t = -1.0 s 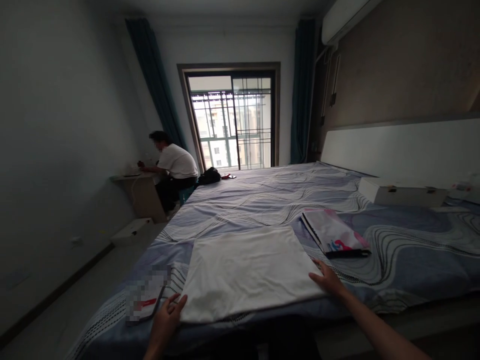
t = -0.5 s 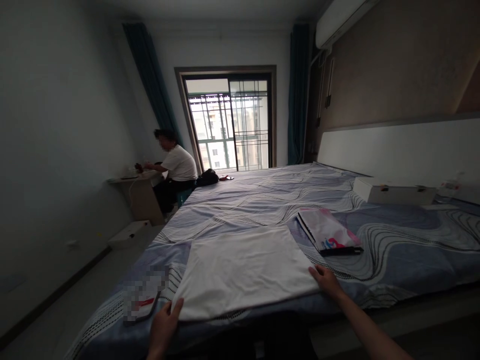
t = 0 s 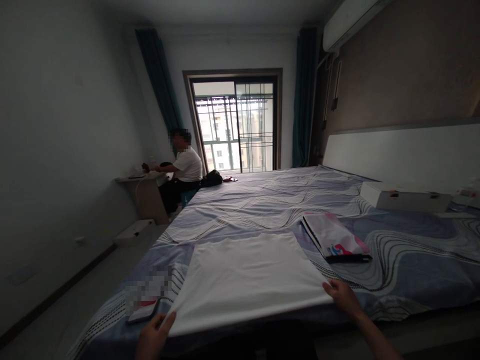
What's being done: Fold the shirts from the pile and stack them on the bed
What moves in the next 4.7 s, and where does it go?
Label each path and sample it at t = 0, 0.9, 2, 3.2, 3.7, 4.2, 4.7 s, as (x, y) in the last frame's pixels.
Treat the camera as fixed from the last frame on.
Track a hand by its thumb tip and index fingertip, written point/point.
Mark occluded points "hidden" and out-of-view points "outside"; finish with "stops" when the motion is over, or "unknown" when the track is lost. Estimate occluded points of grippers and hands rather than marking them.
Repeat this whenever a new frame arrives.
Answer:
left hand: (174, 309)/(171, 319) (238, 255)/(236, 245) (197, 265)/(194, 257) (241, 250)/(238, 241) (213, 251)/(210, 243) (208, 273)/(204, 264) (219, 296)/(215, 279)
right hand: (324, 283)/(331, 292) (248, 256)/(252, 244) (303, 256)/(303, 244) (246, 249)/(247, 239) (283, 243)/(285, 234) (289, 258)/(293, 247) (264, 285)/(268, 267)

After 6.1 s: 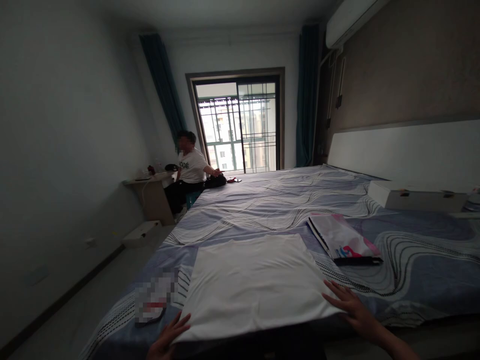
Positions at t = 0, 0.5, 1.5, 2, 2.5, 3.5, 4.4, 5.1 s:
white shirt: (255, 281) (257, 293) (254, 265) (254, 268) (249, 264) (254, 265) (250, 265) (250, 265)
left hand: (181, 340)/(190, 327) (171, 354)/(180, 343) (202, 253)/(200, 263) (205, 246)/(201, 251) (239, 261)/(239, 250) (211, 265)/(207, 256) (244, 274)/(246, 257) (225, 254)/(223, 247)
right hand: (333, 314)/(321, 294) (344, 325)/(333, 313) (300, 241)/(301, 246) (298, 236)/(300, 236) (252, 260)/(255, 249) (306, 259)/(312, 249) (283, 283)/(278, 262) (266, 247)/(268, 239)

